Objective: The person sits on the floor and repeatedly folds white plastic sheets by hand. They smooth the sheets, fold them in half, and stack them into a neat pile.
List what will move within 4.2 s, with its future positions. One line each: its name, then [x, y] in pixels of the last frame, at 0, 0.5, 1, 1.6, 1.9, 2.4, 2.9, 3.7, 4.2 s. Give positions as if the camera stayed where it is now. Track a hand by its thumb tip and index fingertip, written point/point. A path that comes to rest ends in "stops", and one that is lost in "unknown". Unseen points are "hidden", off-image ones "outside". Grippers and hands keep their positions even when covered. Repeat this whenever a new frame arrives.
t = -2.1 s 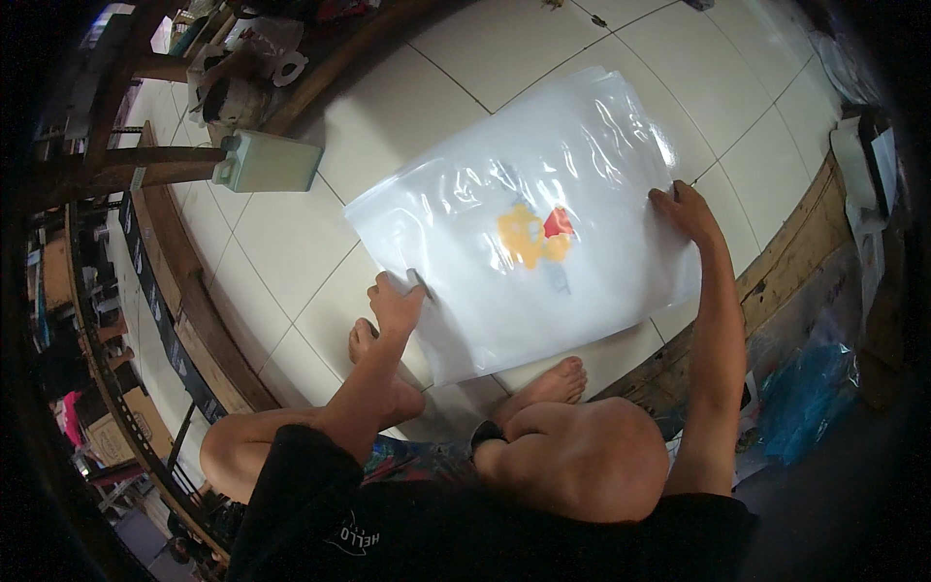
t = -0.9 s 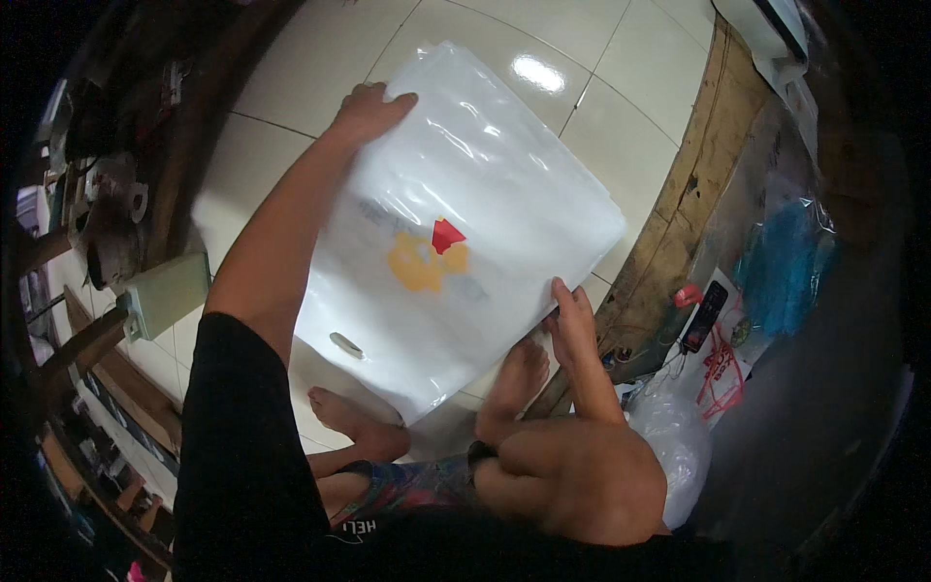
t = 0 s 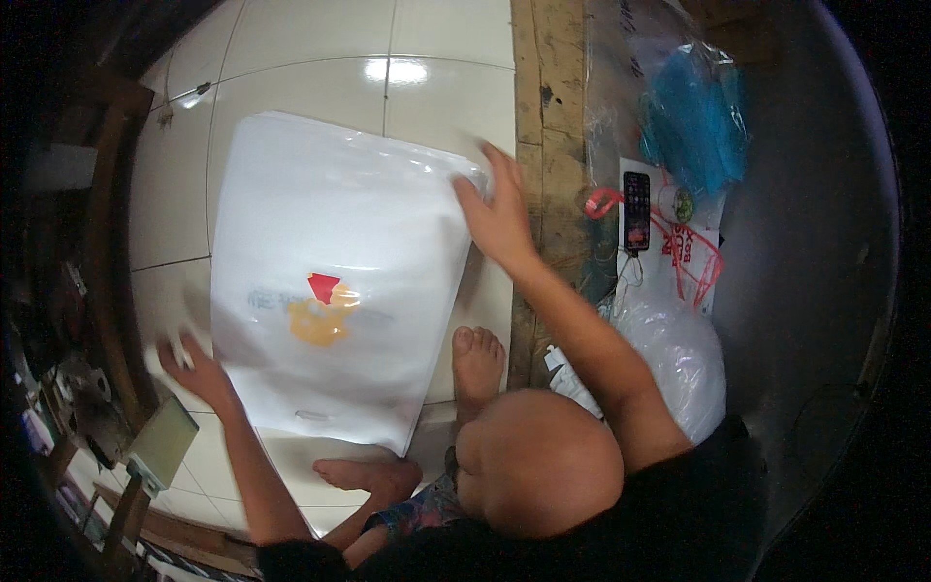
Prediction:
stack of white plastic bags: [337, 276] [324, 280] [323, 287] stops
left hand: [185, 332]/[167, 334] [310, 410]/[299, 416] [306, 411]/[299, 418] [295, 413]/[298, 430] [296, 419]/[298, 435] [344, 232]/[305, 211] [342, 242]/[297, 220] [310, 322]/[264, 313] [319, 284]/[273, 271]
right hand: [450, 183]/[483, 146] [341, 159]/[356, 136] [342, 161]/[357, 145] [358, 250]/[333, 198] [361, 261]/[334, 208] [365, 252]/[335, 204] [362, 241]/[335, 204] [301, 223]/[265, 182] [285, 223]/[252, 187]

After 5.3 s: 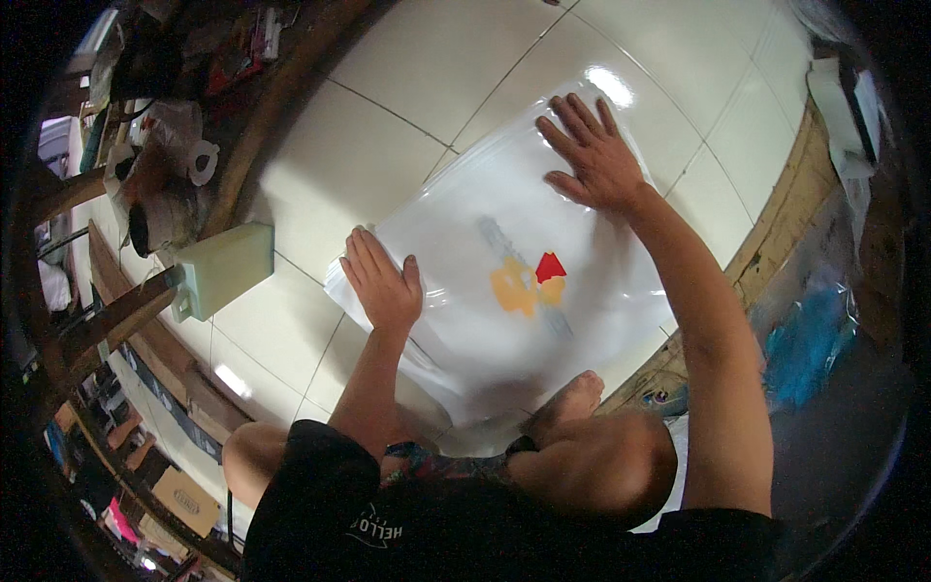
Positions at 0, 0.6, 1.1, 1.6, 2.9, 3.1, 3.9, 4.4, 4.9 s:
left hand: [409, 259]/[363, 234] [384, 244]/[346, 223] [589, 261]/[570, 213] [564, 309]/[548, 268] [454, 295]/[421, 265] [424, 300]/[390, 275] [377, 310]/[377, 310] [374, 313]/[365, 305] [376, 315]/[374, 303]
right hand: [547, 174]/[540, 121] [603, 291]/[614, 240] [601, 283]/[608, 239] [608, 274]/[608, 235] unknown

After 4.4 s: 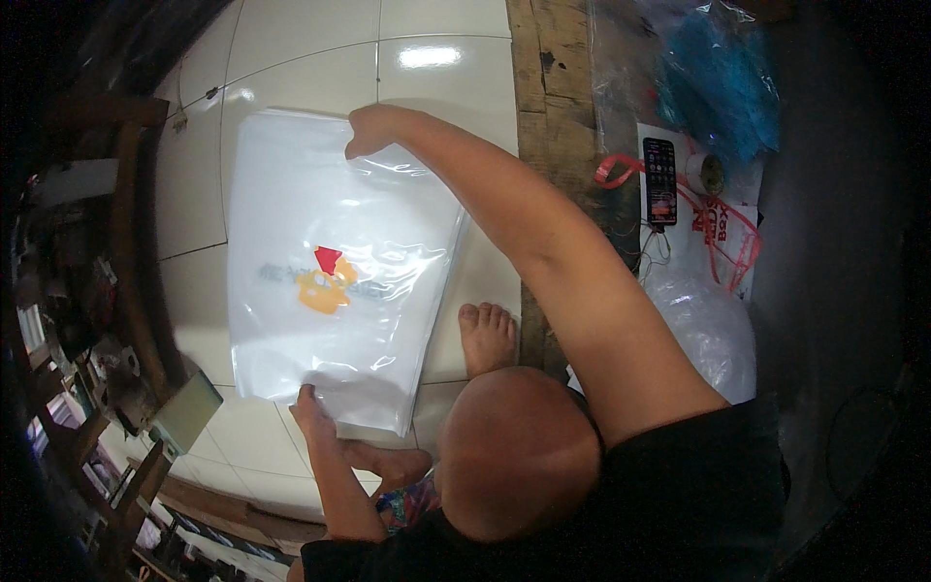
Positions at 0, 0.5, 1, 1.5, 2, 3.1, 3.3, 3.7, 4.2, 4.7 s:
stack of white plastic bags: [337, 268] [337, 268] [335, 270] [335, 272] [334, 270] [312, 323] [320, 319] [321, 312] [310, 349] [324, 346]
left hand: [307, 381]/[306, 380] [307, 382]/[307, 374] [304, 386]/[316, 377] [289, 396]/[302, 383] [289, 393]/[301, 381] [305, 375]/[313, 379] [305, 370]/[314, 375] [306, 361]/[309, 361] [291, 368]/[311, 348] [312, 364]/[308, 356]
right hand: [348, 159]/[364, 138] [350, 156]/[361, 130] [349, 156]/[357, 130] [346, 158]/[354, 132] [346, 156]/[354, 131] [347, 282]/[328, 248] [346, 318]/[313, 278] [346, 243]/[359, 213] [340, 368]/[315, 318] [307, 325]/[321, 281]

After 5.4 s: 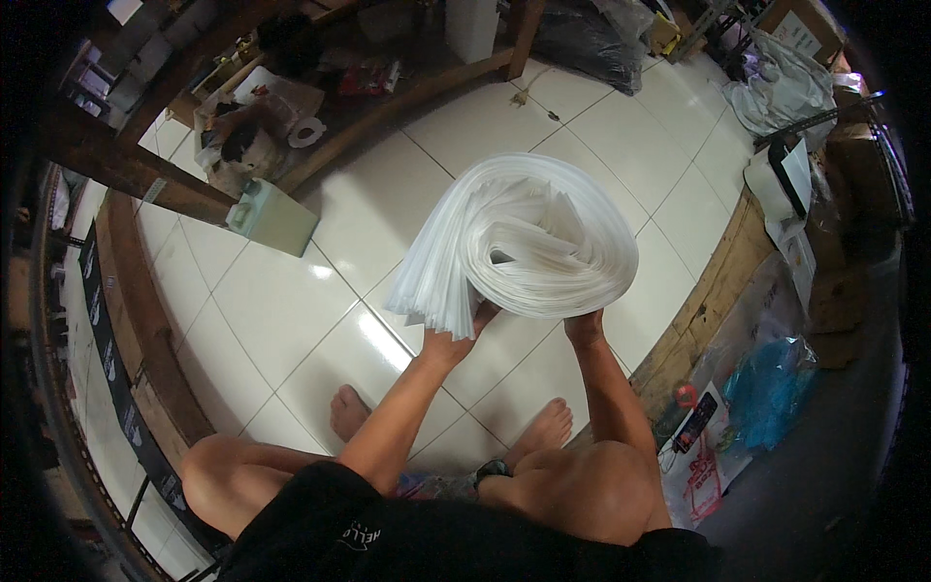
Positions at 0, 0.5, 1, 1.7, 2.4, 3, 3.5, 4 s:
stack of white plastic bags: [516, 244] [534, 225] [530, 218] [521, 232] [527, 235] [544, 236] [563, 233] [561, 238]
left hand: [505, 305]/[488, 269] [509, 308]/[481, 240] [524, 284]/[498, 227] [514, 314]/[493, 244] [520, 305]/[498, 227] stops
right hand: [591, 279]/[578, 237] [673, 229]/[638, 138] [468, 305]/[467, 163] [463, 287]/[469, 152] [462, 262]/[489, 109] [536, 190]/[558, 83] [560, 91]/[585, 20] [482, 90]/[518, 9]

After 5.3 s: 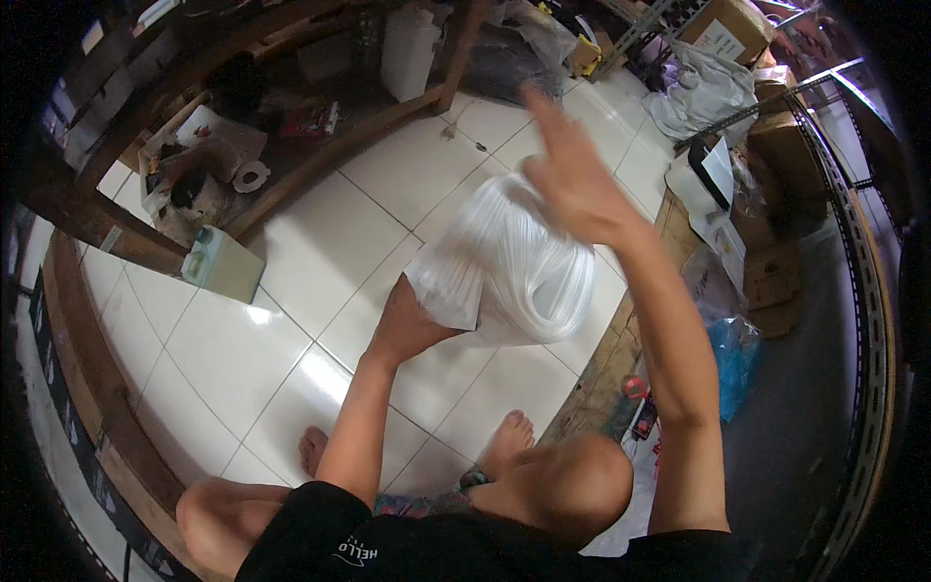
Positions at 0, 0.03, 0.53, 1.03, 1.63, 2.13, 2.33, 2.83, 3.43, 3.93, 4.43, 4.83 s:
stack of white plastic bags: [506, 265] [503, 265] [501, 263] [485, 267] [495, 263] [503, 247] [501, 242] [505, 244] [489, 249] [508, 258] [515, 266] [514, 270]
right hand: [519, 167]/[541, 86] [531, 161]/[553, 75] [494, 317]/[502, 151] [467, 317]/[466, 168] [471, 310]/[490, 176] [513, 312]/[524, 259] [500, 316]/[509, 257] [493, 335]/[498, 257] [449, 317]/[479, 158] [526, 194]/[577, 95] [475, 141]/[508, 78] [431, 160]/[449, 62]

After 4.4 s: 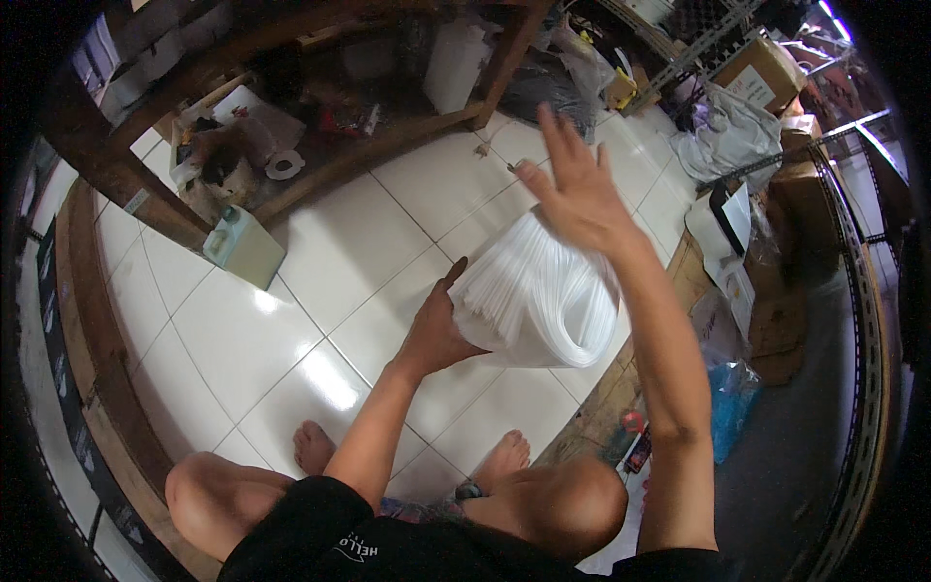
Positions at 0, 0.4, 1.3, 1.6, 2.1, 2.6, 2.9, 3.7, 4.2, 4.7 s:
stack of white plastic bags: [534, 294] [533, 298] [533, 294] [527, 291] [528, 291] [483, 279] [467, 285] [418, 250] [423, 343] [424, 349]
left hand: [493, 342]/[470, 266] [492, 343]/[469, 269] [495, 336]/[489, 282] [490, 339]/[483, 282] [486, 335]/[482, 296] [478, 345]/[471, 320] [496, 384]/[483, 339] [422, 268]/[413, 261] [380, 331]/[393, 330] [383, 332]/[397, 333]
right hand: [518, 170]/[554, 111] [479, 184]/[504, 90] [567, 170]/[597, 91] [599, 157]/[636, 80] [500, 394]/[542, 333] [460, 342]/[488, 318] [436, 351]/[485, 320] [488, 292]/[478, 286] [524, 339]/[507, 332] [524, 376]/[514, 346]

